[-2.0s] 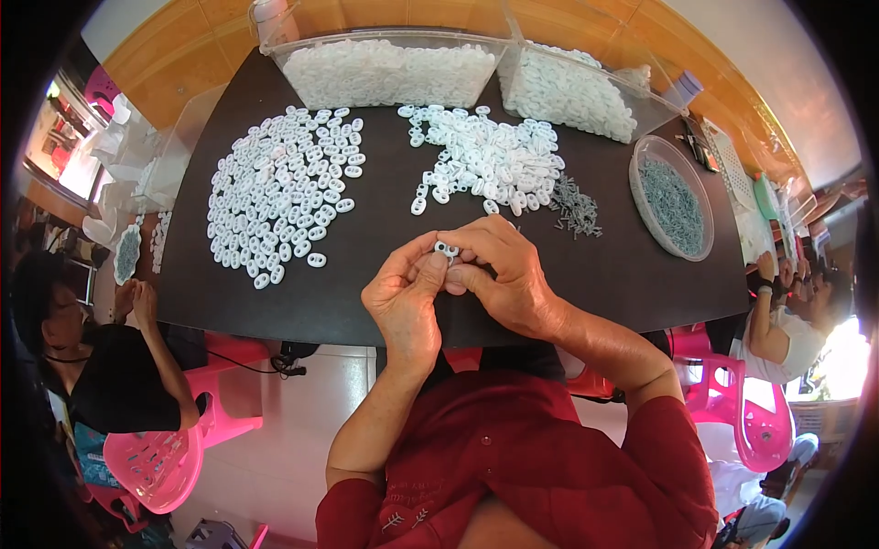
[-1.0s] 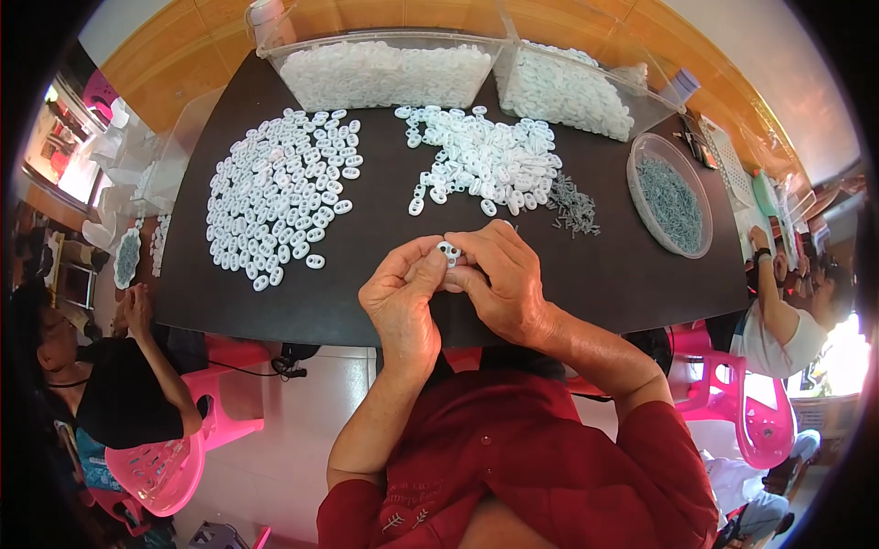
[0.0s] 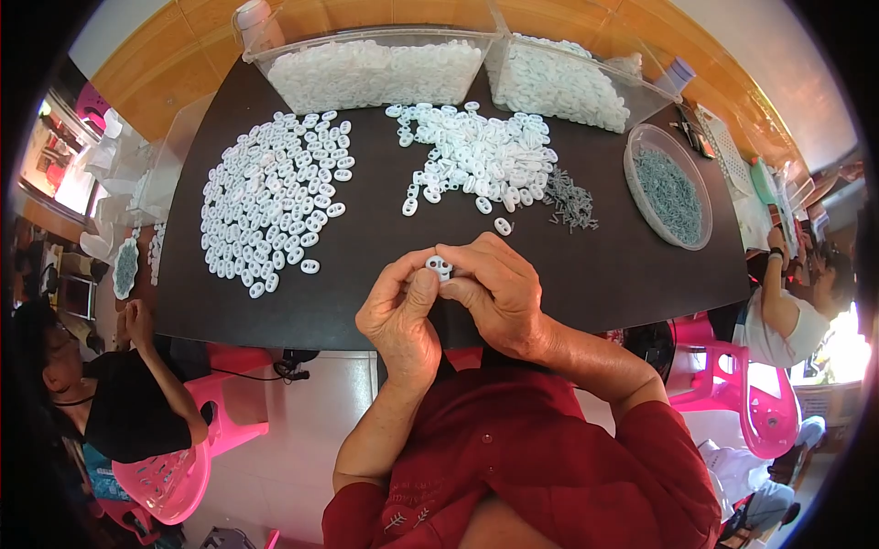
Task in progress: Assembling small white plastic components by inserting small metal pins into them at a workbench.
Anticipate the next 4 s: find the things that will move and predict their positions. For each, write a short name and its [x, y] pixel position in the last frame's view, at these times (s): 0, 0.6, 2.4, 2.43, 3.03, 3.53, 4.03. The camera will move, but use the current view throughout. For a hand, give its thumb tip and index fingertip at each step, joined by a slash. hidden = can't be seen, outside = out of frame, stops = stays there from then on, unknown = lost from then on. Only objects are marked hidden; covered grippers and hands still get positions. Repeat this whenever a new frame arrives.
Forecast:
white oval plastic assembly: [438, 266] [439, 270] [579, 38] [579, 36] hidden hidden hidden
white oval plastic base piece: hidden hidden hidden hidden [429, 207] [457, 248] [453, 256]
left hand: [429, 273]/[427, 252] [428, 275]/[426, 252] [421, 213]/[416, 212] [422, 213]/[417, 212] [423, 215]/[434, 196] [458, 246]/[458, 243] [459, 256]/[459, 251]
right hand: [445, 281]/[442, 247] [446, 281]/[445, 253] [586, 40]/[586, 34] [585, 39]/[585, 33] [580, 160]/[579, 153] [516, 229]/[517, 225] [512, 237]/[518, 235]

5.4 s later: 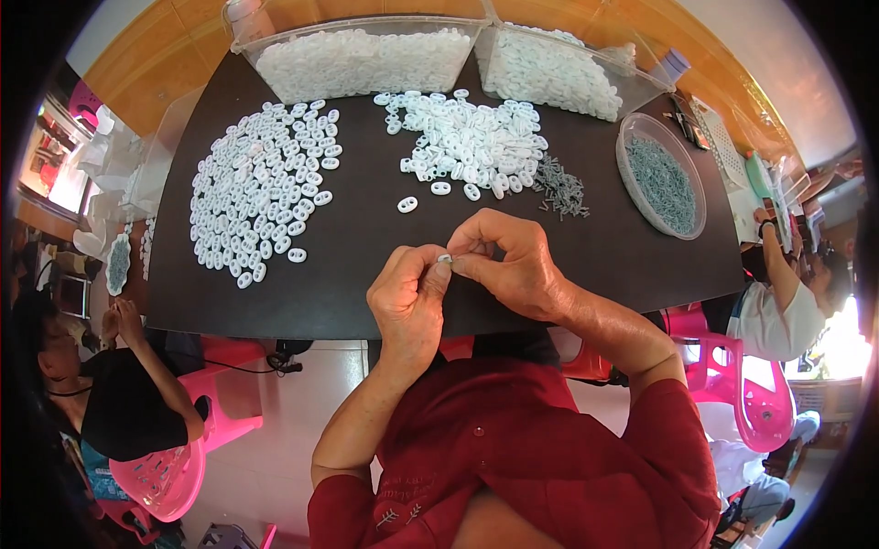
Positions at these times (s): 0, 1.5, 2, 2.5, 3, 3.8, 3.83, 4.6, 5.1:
white oval two-hole plastic piece: hidden hidden [484, 222] [472, 237] [453, 242] [442, 249] stops
left hand: [451, 260]/[447, 258] [436, 253]/[436, 251] [426, 246]/[430, 243] [429, 247]/[429, 246] [435, 252]/[433, 252] [434, 254]/[432, 253] [434, 253]/[432, 253] [430, 250]/[426, 229] [428, 248]/[428, 234]
right hand: [458, 260]/[459, 250] [448, 246]/[447, 243] [495, 224]/[499, 214] [475, 233]/[472, 224] [459, 235]/[451, 231] [446, 244]/[440, 239] [446, 246]/[439, 241] [444, 263]/[437, 243] [453, 264]/[445, 237]

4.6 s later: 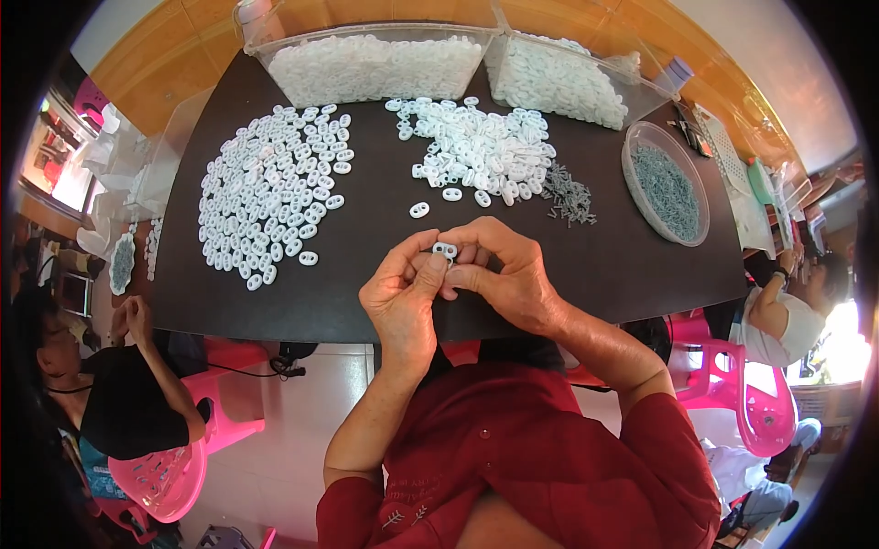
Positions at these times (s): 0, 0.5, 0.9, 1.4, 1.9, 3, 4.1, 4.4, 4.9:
white oval plastic base piece: [448, 262] [455, 263] [455, 267] [453, 273] [452, 277] [468, 268] hidden hidden hidden
white oval two-hole plastic piece: [445, 250] [451, 252] [453, 256] [449, 261] [451, 271] [467, 265] hidden hidden hidden
left hand: [441, 255]/[438, 234] [440, 253]/[440, 239] [443, 258]/[441, 242] [441, 270]/[439, 246] [437, 275]/[441, 261] [452, 266]/[460, 268] [478, 213]/[508, 196] [451, 214]/[485, 195] [442, 217]/[453, 204]
right hand: [455, 267]/[449, 247] [464, 269]/[457, 242] [463, 272]/[462, 245] [451, 282]/[456, 249] [452, 284]/[458, 254] [472, 267]/[477, 257] [597, 71]/[601, 54] [562, 165]/[560, 154] [519, 201]/[524, 203]

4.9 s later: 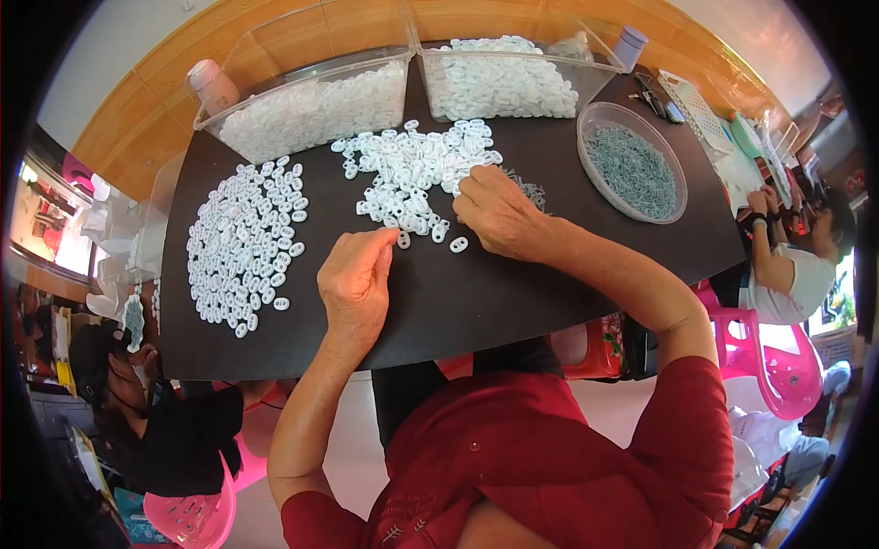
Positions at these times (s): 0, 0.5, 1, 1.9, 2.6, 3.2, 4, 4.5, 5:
left hand: [388, 248]/[393, 235] [410, 271]/[420, 253] [428, 259]/[429, 245] [475, 225]/[461, 234] [411, 255]/[413, 239] [425, 258]/[443, 245] [448, 244]/[460, 230] [462, 229]/[466, 223] [437, 257]/[434, 260]
right hand: [471, 214]/[474, 216] [481, 224]/[475, 222] [472, 228]/[478, 228] [490, 240]/[488, 222] [511, 222]/[510, 215] [509, 230]/[509, 225] [507, 230]/[507, 227] [506, 229]/[508, 225] [500, 236]/[501, 225]

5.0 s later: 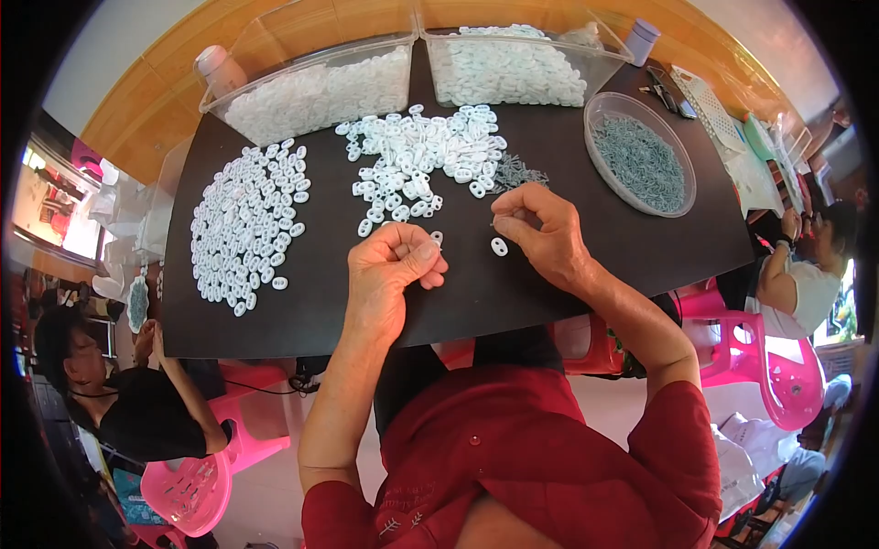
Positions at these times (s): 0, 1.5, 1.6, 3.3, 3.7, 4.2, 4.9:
white oval plastic base piece: [437, 239] [415, 267] [415, 267] [404, 270] [396, 269] [382, 266] [403, 264]
left hand: [434, 240]/[432, 243] [417, 268]/[422, 264] [416, 268]/[421, 264] [408, 271]/[412, 270] [399, 274]/[402, 267] [384, 268]/[387, 262] [399, 262]/[403, 256]
right hand: [500, 222]/[501, 211] [437, 265]/[433, 249] [436, 266]/[433, 249] [421, 265]/[421, 251] [411, 263]/[408, 250] [411, 255]/[409, 244] [490, 252]/[489, 242]

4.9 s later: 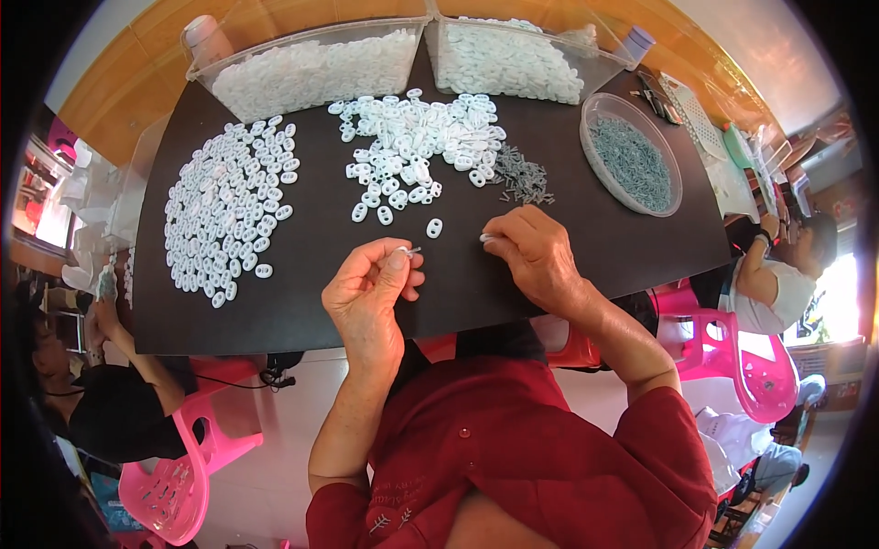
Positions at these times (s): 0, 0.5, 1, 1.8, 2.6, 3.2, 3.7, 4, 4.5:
white oval plastic base piece: [404, 251] [411, 256] [398, 257] [397, 262] [412, 271] [408, 271] [407, 266] stops
white oval two-hole plastic piece: [486, 237] [437, 251] [429, 254] [431, 247] [415, 249] [408, 252] stops
left hand: [400, 249]/[403, 244] [408, 255]/[413, 248] [393, 256]/[400, 251] [392, 262]/[394, 250] [402, 267]/[399, 256] [399, 268]/[398, 261] [400, 265]/[393, 246] [401, 265]/[392, 241] [394, 261]/[395, 247]
right hand: [489, 243]/[488, 232] [441, 258]/[434, 245] [438, 253]/[428, 239] [437, 246]/[425, 237] [428, 240]/[418, 239] [422, 246]/[413, 240] [422, 253]/[412, 247] [421, 262]/[406, 251] [418, 271]/[404, 242]

